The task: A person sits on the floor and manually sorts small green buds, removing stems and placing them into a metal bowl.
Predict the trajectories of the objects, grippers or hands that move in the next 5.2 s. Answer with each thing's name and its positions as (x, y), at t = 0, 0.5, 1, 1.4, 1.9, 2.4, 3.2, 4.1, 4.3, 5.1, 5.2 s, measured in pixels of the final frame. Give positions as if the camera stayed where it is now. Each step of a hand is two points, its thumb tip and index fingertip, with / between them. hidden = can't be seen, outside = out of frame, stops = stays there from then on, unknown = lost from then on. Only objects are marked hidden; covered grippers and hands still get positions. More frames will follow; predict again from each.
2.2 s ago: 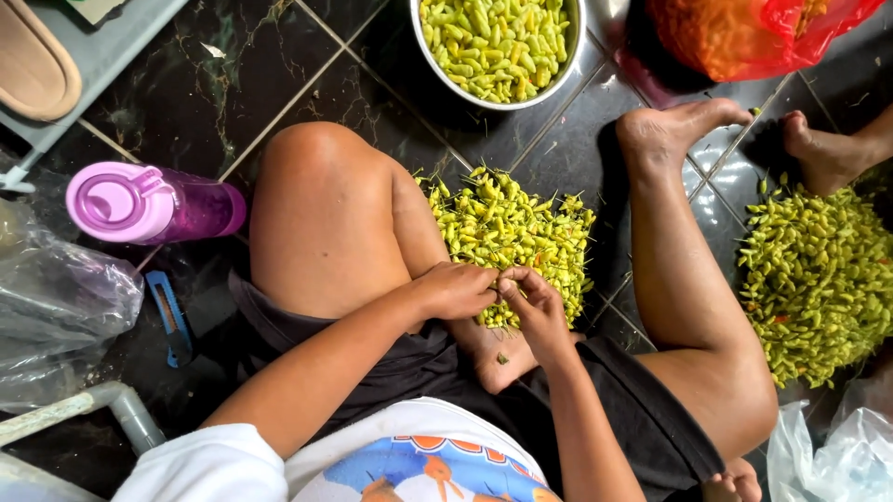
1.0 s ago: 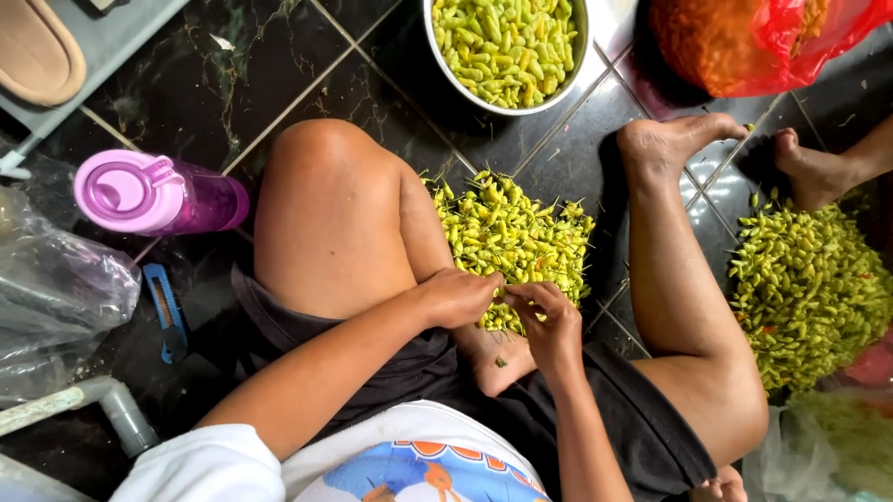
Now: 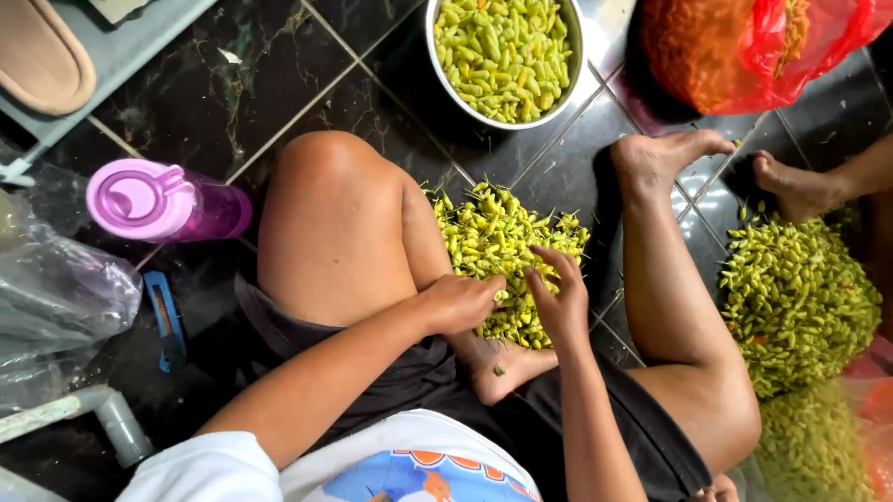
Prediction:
small clump of stemmed green chilies: hidden hidden hidden hidden hidden hidden hidden hidden hidden (488, 213) (484, 237)
left hand: (494, 303)/(507, 284) (490, 306)/(485, 296) (477, 307)/(481, 292) (476, 307)/(491, 291) (478, 308)/(503, 294) (484, 313)/(494, 299) (483, 309)/(490, 293) (480, 312)/(481, 300) (488, 303)/(487, 289) (482, 320)/(479, 320) (478, 319)/(477, 320)
right hand: (523, 266)/(532, 245) (504, 260)/(509, 249) (499, 300)/(504, 291) (496, 303)/(498, 296) (523, 240)/(531, 224) (495, 232)/(501, 220) (517, 297)/(506, 283) (484, 307)/(487, 295) (504, 294)/(503, 282) (720, 138)/(705, 113) (721, 138)/(710, 113)

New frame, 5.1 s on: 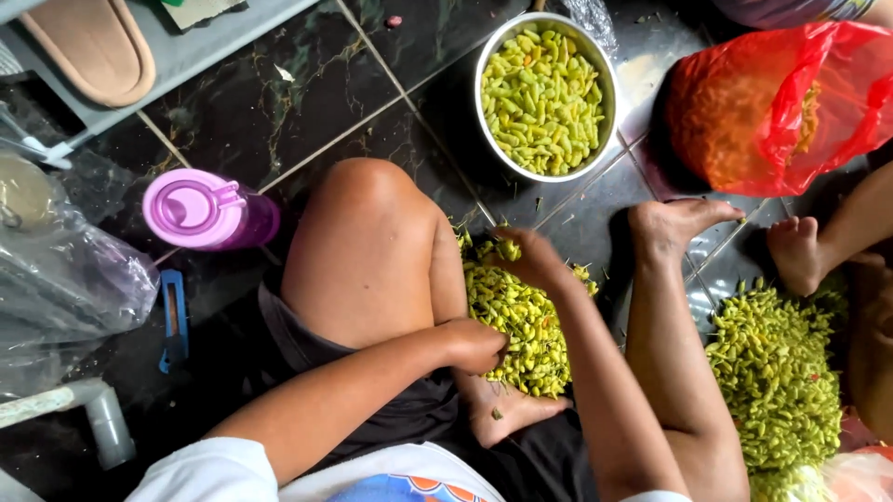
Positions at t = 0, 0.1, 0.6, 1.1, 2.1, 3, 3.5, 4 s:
small clump of stemmed green chilies: (508, 250) (499, 271) hidden hidden hidden hidden hidden hidden
left hand: (496, 357)/(492, 356) (493, 356)/(490, 355) (500, 345)/(497, 350) (496, 341)/(500, 332) (494, 353)/(489, 351) (503, 349)/(498, 344) (507, 345)/(507, 337) (508, 337)/(520, 325)
right hand: (744, 216)/(728, 188) (743, 215)/(730, 188) (745, 221)/(736, 194) (753, 224)/(736, 203) (734, 221)/(729, 202) (747, 216)/(734, 204) (760, 213)/(733, 187) (716, 267)/(709, 238)

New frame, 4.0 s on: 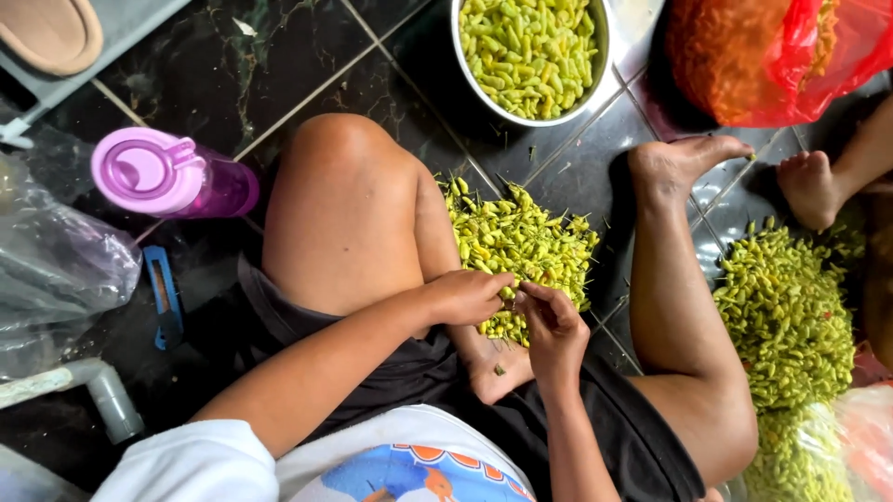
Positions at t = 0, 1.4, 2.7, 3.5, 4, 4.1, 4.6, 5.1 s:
right hand: (711, 212)/(706, 182) (537, 299)/(538, 292) (554, 247)/(554, 236) (547, 298)/(550, 281) (554, 305)/(559, 295) (555, 304)/(562, 296) (518, 318)/(522, 309) (508, 314)/(509, 312)

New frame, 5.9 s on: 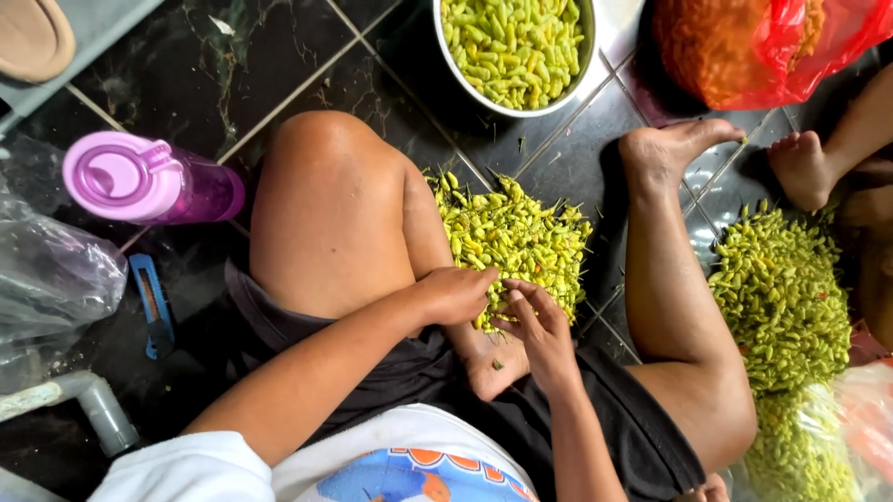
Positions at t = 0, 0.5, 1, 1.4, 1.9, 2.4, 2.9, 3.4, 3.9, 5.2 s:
handful of small green chilies: (495, 289) (492, 277) (490, 265) (488, 257) (487, 274) (487, 289) hidden hidden hidden hidden
left hand: (480, 299)/(493, 281) (476, 295)/(480, 286) (490, 286)/(504, 276) (486, 279)/(496, 258) (478, 285)/(479, 270) (472, 300)/(475, 291) (478, 307)/(486, 284) (483, 298)/(489, 286) (473, 307)/(485, 284) (475, 320)/(458, 333)
right hand: (509, 294)/(504, 281) (486, 295)/(489, 276) (577, 121)/(576, 114) (745, 122)/(719, 98) (741, 119)/(734, 77) (736, 125)/(722, 106) (739, 128)/(726, 94) (735, 130)/(725, 96) (693, 197)/(696, 165) (464, 253)/(453, 245)

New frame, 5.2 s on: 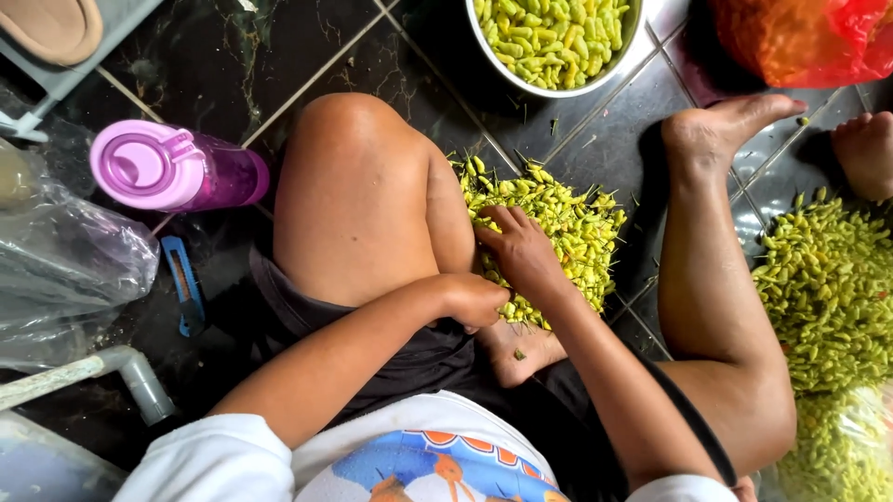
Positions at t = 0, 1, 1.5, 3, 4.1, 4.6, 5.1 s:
handful of small green chilies: hidden (507, 305) (498, 318) (506, 308) (508, 320) (516, 284) (527, 277)
left hand: (494, 311)/(477, 323) (487, 320)/(497, 314) (484, 324)/(489, 326) (492, 323)/(492, 315) (495, 324)/(491, 330) (508, 294)/(527, 267) (522, 290)/(546, 260)
right hand: (485, 242)/(474, 233) (511, 313)/(520, 309) (515, 316)/(514, 311) (512, 321)/(521, 317) (531, 309)/(520, 292) (519, 315)/(523, 298) (539, 292)/(541, 272)

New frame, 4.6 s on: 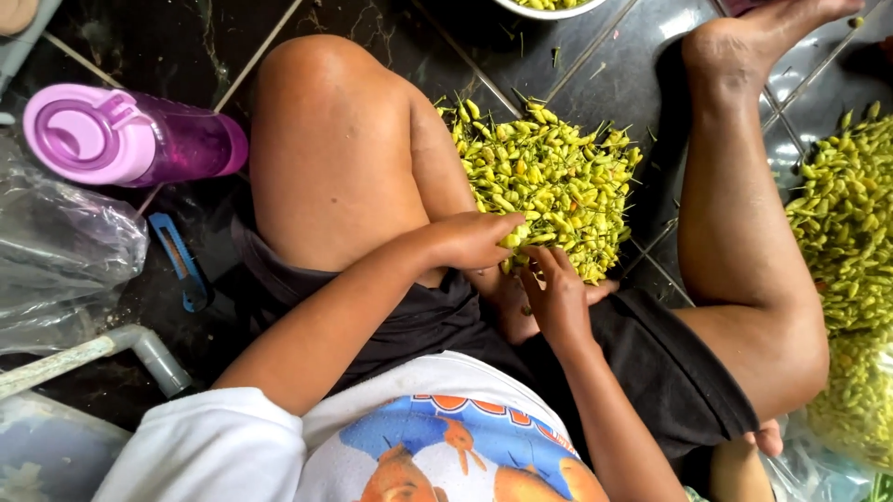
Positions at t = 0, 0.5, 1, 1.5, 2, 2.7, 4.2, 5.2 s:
handful of small green chilies: (515, 237) (524, 229) (521, 226) (513, 209) outside hidden hidden hidden
left hand: (506, 248)/(526, 218) (519, 243)/(544, 209) (522, 244)/(532, 200) (514, 229)/(527, 155) (487, 165)/(501, 101) (488, 160)/(499, 99) (500, 254)/(532, 212) (520, 242)/(533, 183)
right hand: (521, 269)/(525, 251) (539, 244)/(541, 223) (555, 211)/(522, 201) (540, 180)/(513, 178) outside (548, 172)/(559, 160) (511, 246)/(516, 243) (556, 203)/(568, 201)

